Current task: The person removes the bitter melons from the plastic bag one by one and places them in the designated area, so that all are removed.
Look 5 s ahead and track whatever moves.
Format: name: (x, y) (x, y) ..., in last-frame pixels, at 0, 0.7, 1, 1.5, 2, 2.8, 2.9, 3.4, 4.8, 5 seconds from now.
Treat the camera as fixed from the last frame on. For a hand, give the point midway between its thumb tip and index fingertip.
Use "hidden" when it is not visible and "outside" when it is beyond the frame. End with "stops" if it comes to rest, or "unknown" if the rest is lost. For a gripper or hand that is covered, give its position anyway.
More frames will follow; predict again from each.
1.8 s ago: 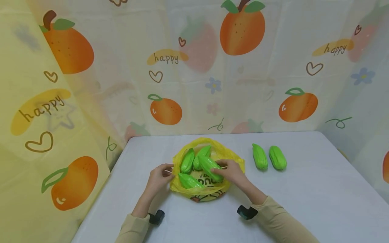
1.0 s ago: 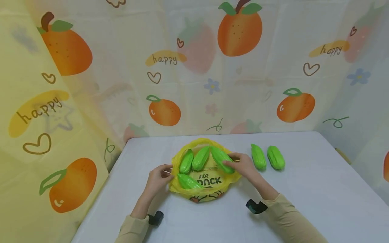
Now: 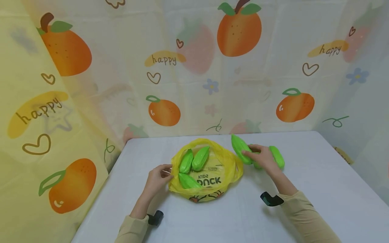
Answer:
green bitter melon: (242, 150) (254, 148) (259, 147) (268, 147) (276, 147) (288, 150) (290, 151) (295, 153) stops
right hand: (241, 148) (253, 145) (258, 145) (267, 145) (275, 146) (287, 150) (289, 151) (295, 153) stops

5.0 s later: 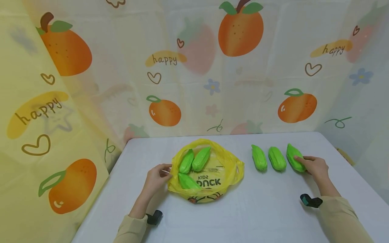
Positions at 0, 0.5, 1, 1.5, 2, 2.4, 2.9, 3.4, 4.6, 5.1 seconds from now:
right hand: (297, 157) (297, 158) (298, 158) (303, 157) (302, 153) (292, 151) (270, 151) (251, 152) (218, 160) (206, 166)

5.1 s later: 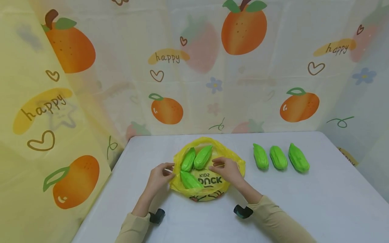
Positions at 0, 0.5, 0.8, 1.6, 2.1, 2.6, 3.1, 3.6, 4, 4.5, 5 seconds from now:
green bitter melon: (191, 181) (191, 181) (191, 181) (189, 181) (190, 181) (191, 180) (192, 177) (198, 173) (203, 168) (207, 165) (212, 164)
right hand: (207, 164) (198, 170) (194, 175) (190, 182) (190, 183) (191, 183) (193, 177) (198, 171) (202, 166) (206, 163) (211, 162)

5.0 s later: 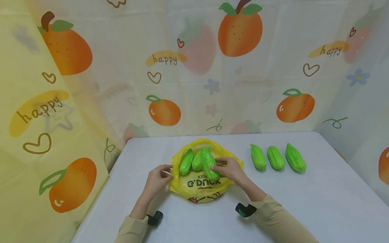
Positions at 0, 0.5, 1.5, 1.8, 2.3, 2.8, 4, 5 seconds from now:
green bitter melon: (210, 165) (216, 166) (226, 165) (230, 166) (235, 168) (241, 169) (257, 179) (269, 188)
right hand: (209, 163) (215, 163) (225, 163) (228, 164) (233, 167) (239, 168) (256, 177) (269, 185)

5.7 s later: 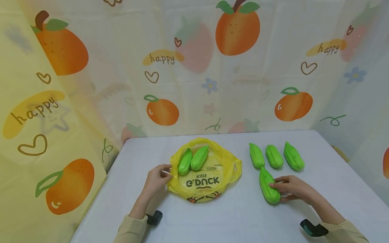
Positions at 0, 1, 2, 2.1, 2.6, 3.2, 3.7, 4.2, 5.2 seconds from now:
right hand: (269, 183) (273, 169) (248, 147) (245, 146) (231, 145) (217, 145) (209, 145) (205, 147) (199, 152)

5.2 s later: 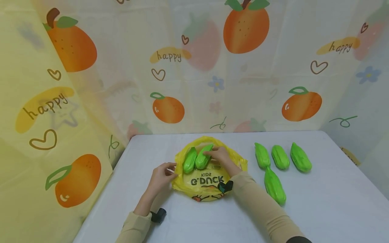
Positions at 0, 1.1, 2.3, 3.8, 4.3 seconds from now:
green bitter melon: (204, 157) (204, 157) (205, 156) (207, 155) (213, 155)

